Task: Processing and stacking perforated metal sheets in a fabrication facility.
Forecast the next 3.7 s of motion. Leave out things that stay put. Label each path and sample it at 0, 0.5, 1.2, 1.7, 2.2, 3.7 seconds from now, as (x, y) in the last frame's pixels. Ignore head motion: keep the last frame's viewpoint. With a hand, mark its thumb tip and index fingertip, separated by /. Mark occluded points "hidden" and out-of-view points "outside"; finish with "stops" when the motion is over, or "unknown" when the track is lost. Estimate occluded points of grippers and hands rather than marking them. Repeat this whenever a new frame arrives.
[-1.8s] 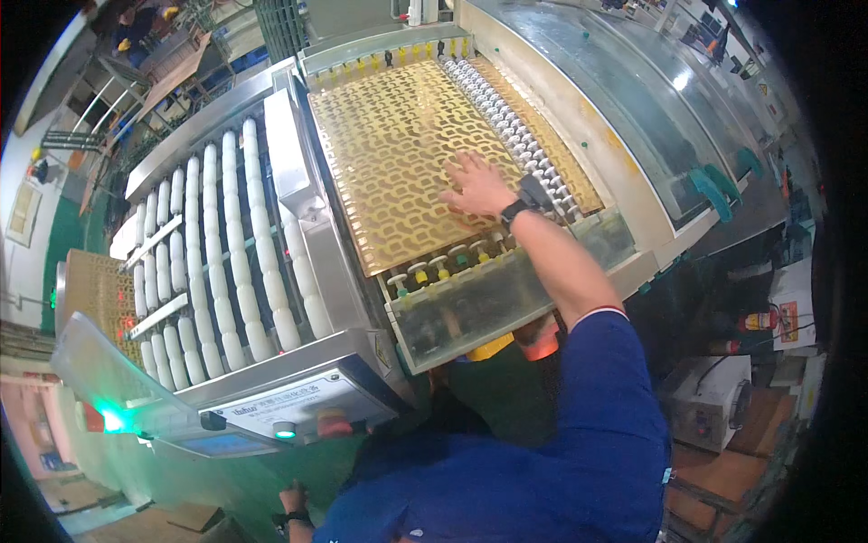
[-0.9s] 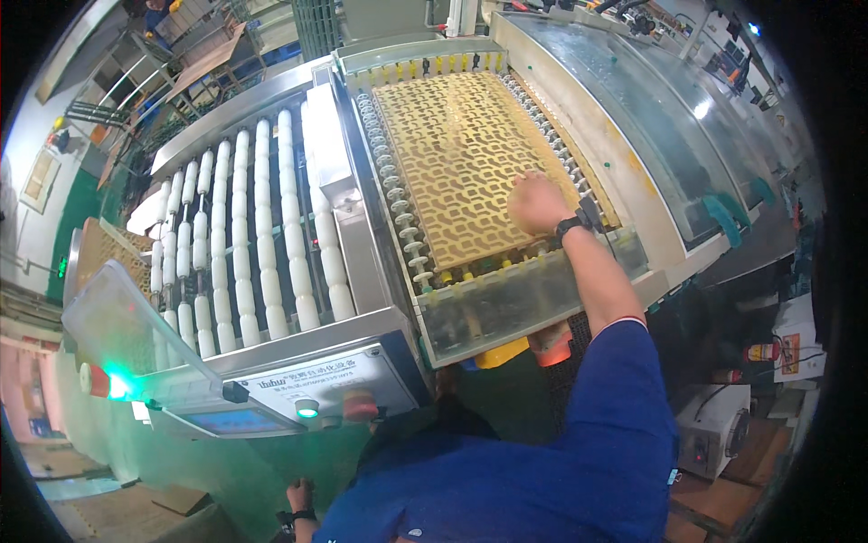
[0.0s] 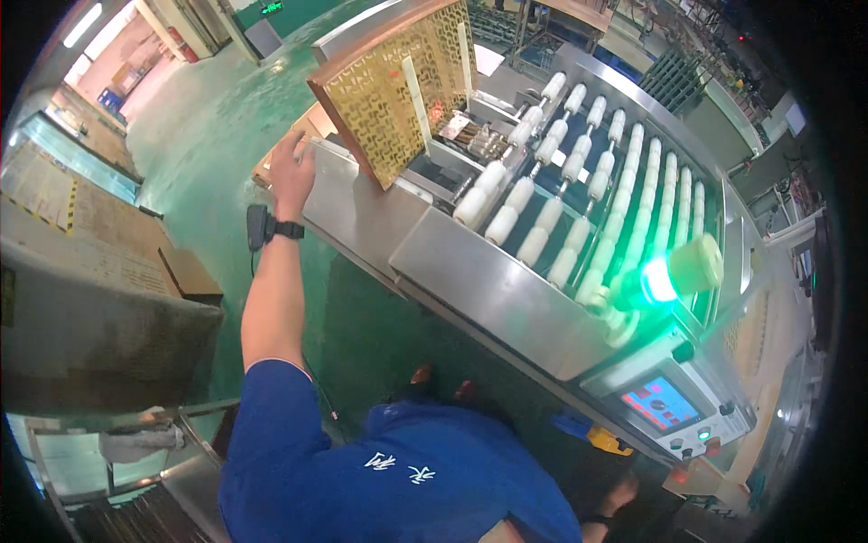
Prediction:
gold patterned metal sheet: (404, 92) (404, 92) (379, 73) (398, 51) outside outside
left hand: (304, 148)/(298, 134) (326, 103)/(339, 72) (335, 108)/(348, 72) (335, 108)/(357, 73) (310, 97)/(338, 74) (466, 5)/(460, 5)
right hand: (626, 474)/(624, 470) (429, 265)/(432, 257) (340, 128)/(369, 112) (399, 136)/(424, 138) (407, 196)/(421, 203) (325, 98)/(340, 101)

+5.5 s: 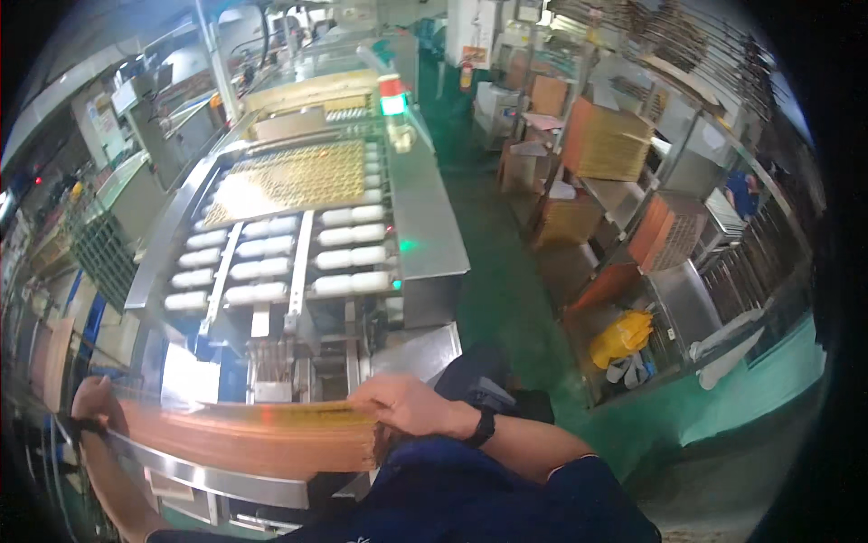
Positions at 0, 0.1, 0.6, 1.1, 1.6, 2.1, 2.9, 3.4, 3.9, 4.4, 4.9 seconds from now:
gold patterned metal sheet: (237, 405) (241, 399) (236, 394) (239, 390) (239, 388) (243, 382) (247, 386) (254, 396) (259, 387) (262, 377) (264, 371)
left hand: (104, 380)/(107, 397) (107, 374)/(108, 391) (105, 371)/(108, 388) (102, 369)/(105, 379) (106, 371)/(109, 380) (109, 363)/(110, 375) (104, 364)/(108, 373) (102, 367)/(104, 375) (107, 357)/(110, 364) (108, 354)/(107, 357) (103, 353)/(102, 352)
right hand: (359, 410)/(352, 401) (361, 408)/(355, 398) (362, 410)/(352, 397) (372, 405)/(355, 392) (375, 405)/(355, 391) (380, 401)/(360, 388) (375, 402)/(359, 391) (371, 402)/(357, 395) (391, 395)/(366, 385) (392, 394)/(364, 380) (390, 389)/(361, 375)

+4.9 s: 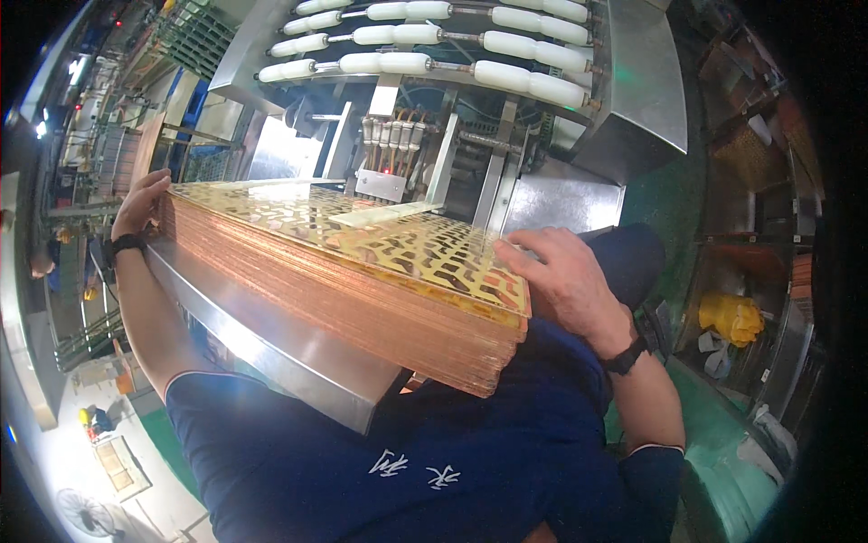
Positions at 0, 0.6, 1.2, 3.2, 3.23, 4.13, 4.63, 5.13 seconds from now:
gold patterned metal sheet: hidden hidden (358, 241) (305, 251) (305, 246) (304, 233) (295, 240) (298, 239)
left hand: (164, 177)/(168, 171) (165, 180)/(169, 174) (164, 181)/(159, 169) (163, 200)/(169, 219) (162, 204)/(167, 222) (166, 195)/(171, 210) (159, 197)/(165, 217) (158, 193)/(167, 213)
right hand: (530, 274)/(501, 247) (524, 277)/(499, 253) (551, 231)/(555, 197) (474, 342)/(471, 321) (471, 341)/(468, 321) (476, 323)/(460, 287) (470, 323)/(452, 290) (467, 326)/(456, 296)

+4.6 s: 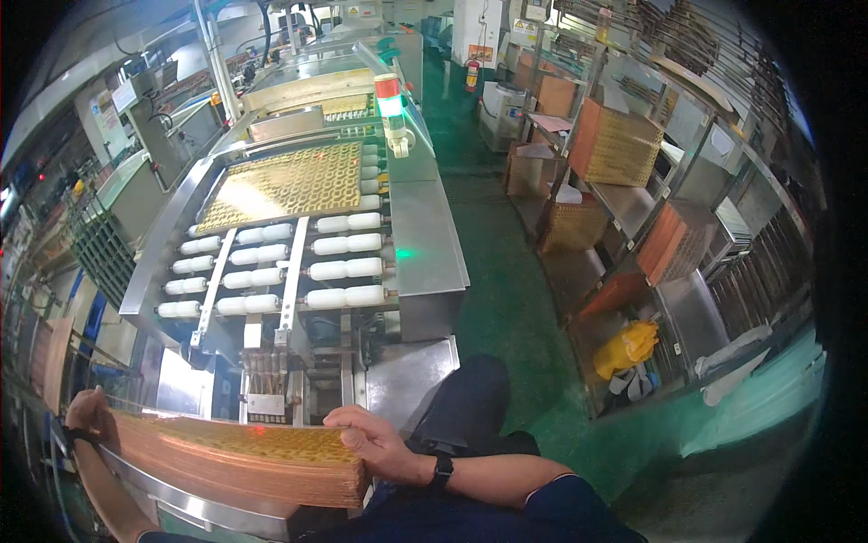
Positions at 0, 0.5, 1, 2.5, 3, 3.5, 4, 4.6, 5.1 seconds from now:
right hand: (345, 435)/(330, 425) (343, 438)/(332, 426) (343, 436)/(335, 424) (345, 436)/(335, 420) (348, 433)/(336, 418) (347, 436)/(333, 418) (347, 435)/(335, 417) (354, 434)/(340, 415) (356, 434)/(344, 412)

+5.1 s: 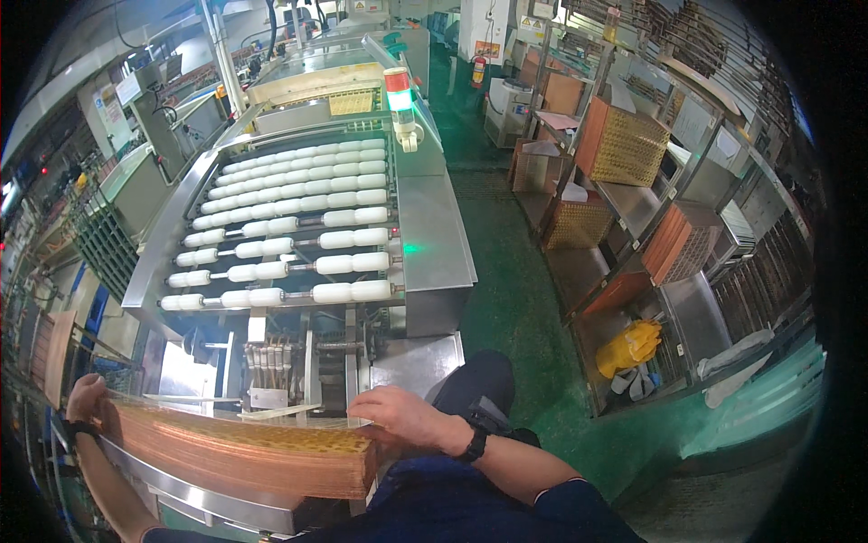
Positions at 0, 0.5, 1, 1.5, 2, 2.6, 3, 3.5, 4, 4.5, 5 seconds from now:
gold patterned metal sheet: (224, 414) (231, 414) (242, 420) (258, 334) (337, 123) stops
left hand: (98, 377)/(100, 389) (102, 374)/(107, 377) (95, 372)/(95, 370) (96, 375)/(89, 369) (106, 396)/(103, 381) (104, 398)/(103, 402) (100, 393)/(103, 405) (101, 388)/(105, 405) (103, 389)/(106, 406) (99, 390)/(102, 405) (104, 390)/(107, 395)
right hand: (364, 433)/(352, 413) (371, 422)/(340, 410) (373, 429)/(349, 419) (377, 332)/(374, 317) (371, 461)/(351, 440) (360, 431)/(356, 416) (355, 450)/(349, 431) (350, 443)/(346, 430) (354, 443)/(346, 433) (353, 444)/(346, 433) (365, 441)/(354, 430)

